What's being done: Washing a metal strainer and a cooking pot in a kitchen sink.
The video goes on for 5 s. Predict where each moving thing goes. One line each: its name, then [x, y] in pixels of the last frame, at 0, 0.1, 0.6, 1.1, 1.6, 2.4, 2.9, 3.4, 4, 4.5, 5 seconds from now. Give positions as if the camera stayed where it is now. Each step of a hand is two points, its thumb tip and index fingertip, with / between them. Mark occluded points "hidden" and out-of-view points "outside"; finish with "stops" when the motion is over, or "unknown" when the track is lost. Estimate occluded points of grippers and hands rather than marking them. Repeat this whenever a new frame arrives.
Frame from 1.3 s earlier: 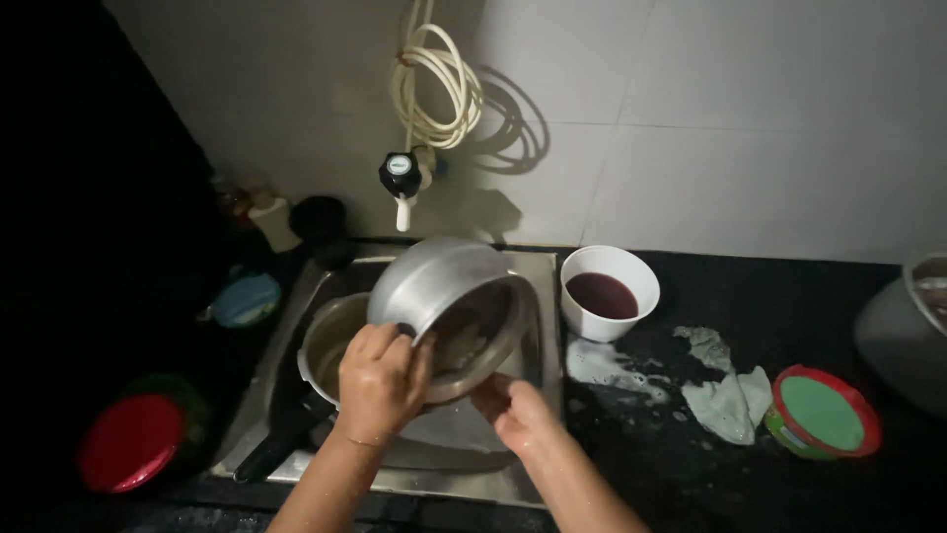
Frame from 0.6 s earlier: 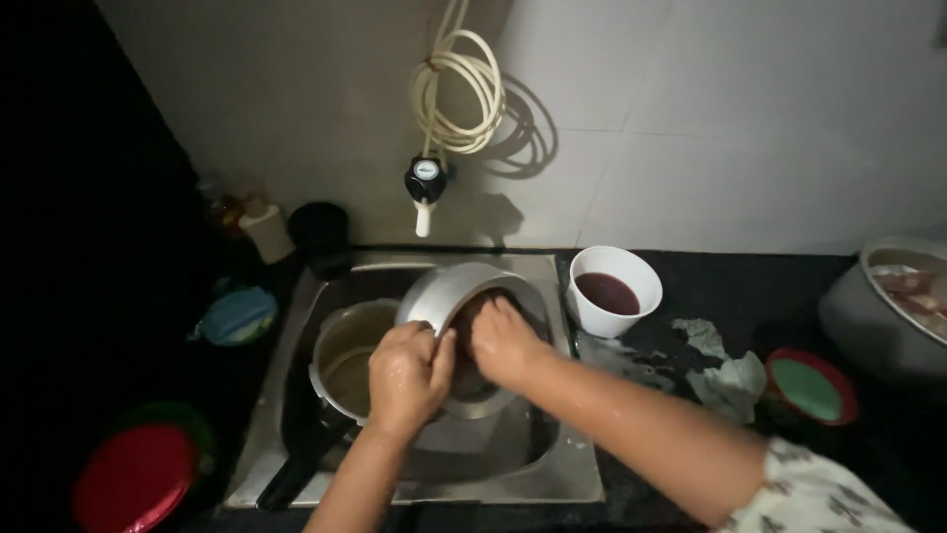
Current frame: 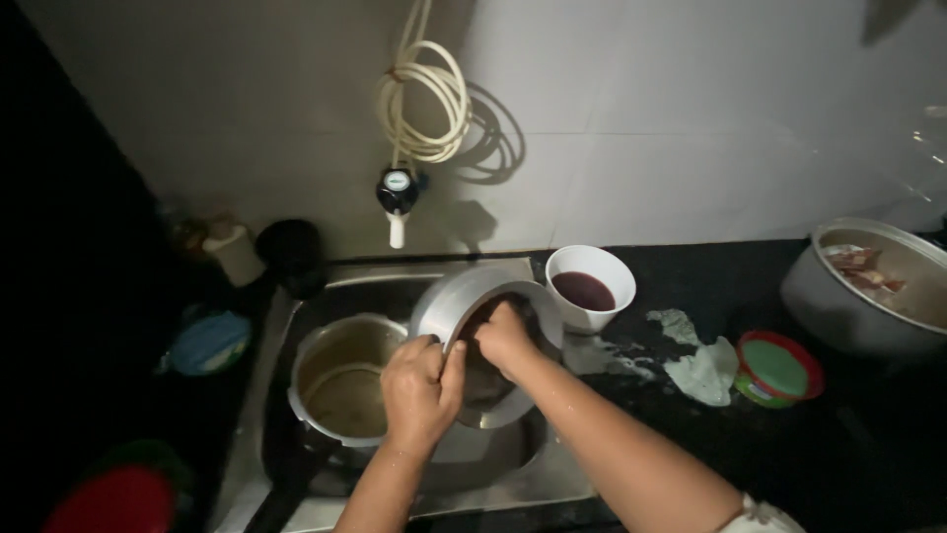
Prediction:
round aluminium pot with flared rim: [485, 343] [512, 346] [637, 358] [665, 381] [675, 378] [672, 376] [672, 377] [675, 377] [676, 376] [685, 367] [788, 286]
left hand: [460, 344]/[444, 370] [485, 349]/[466, 370] [596, 353]/[579, 375] [628, 379]/[613, 399] [644, 383]/[625, 398] [641, 384]/[625, 403] [636, 385]/[617, 407] [646, 382]/[627, 403] [651, 379]/[635, 398] [661, 364]/[643, 381] [769, 282]/[748, 313]
right hand: [469, 328]/[467, 317] [458, 353]/[457, 347] [605, 403]/[600, 390] [686, 378]/[655, 367] [620, 413]/[617, 410] [641, 404]/[636, 395] [647, 396]/[634, 386] [634, 413]/[617, 394] [628, 374]/[628, 370] [652, 380]/[650, 380] [858, 287]/[841, 283]

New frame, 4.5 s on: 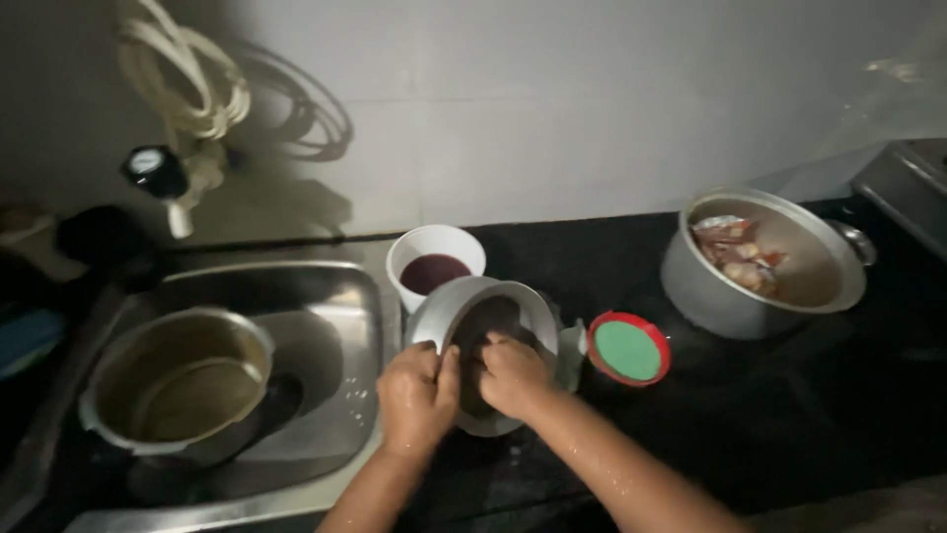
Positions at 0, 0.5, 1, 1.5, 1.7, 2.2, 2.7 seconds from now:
round aluminium pot with flared rim: [482, 352] [558, 260] [447, 251] [249, 255] [226, 256] [257, 260] [244, 272]
left hand: [453, 351]/[439, 370] [532, 256]/[515, 292] [452, 268]/[447, 304] [322, 318]/[316, 340] [302, 333]/[293, 332] [321, 344]/[307, 331] [322, 357]/[307, 343]
right hand: [487, 365]/[488, 365] [660, 256]/[646, 252] [490, 276]/[471, 265] [340, 280]/[312, 282] [252, 319]/[260, 316] [218, 336]/[240, 336] [235, 357]/[266, 344]

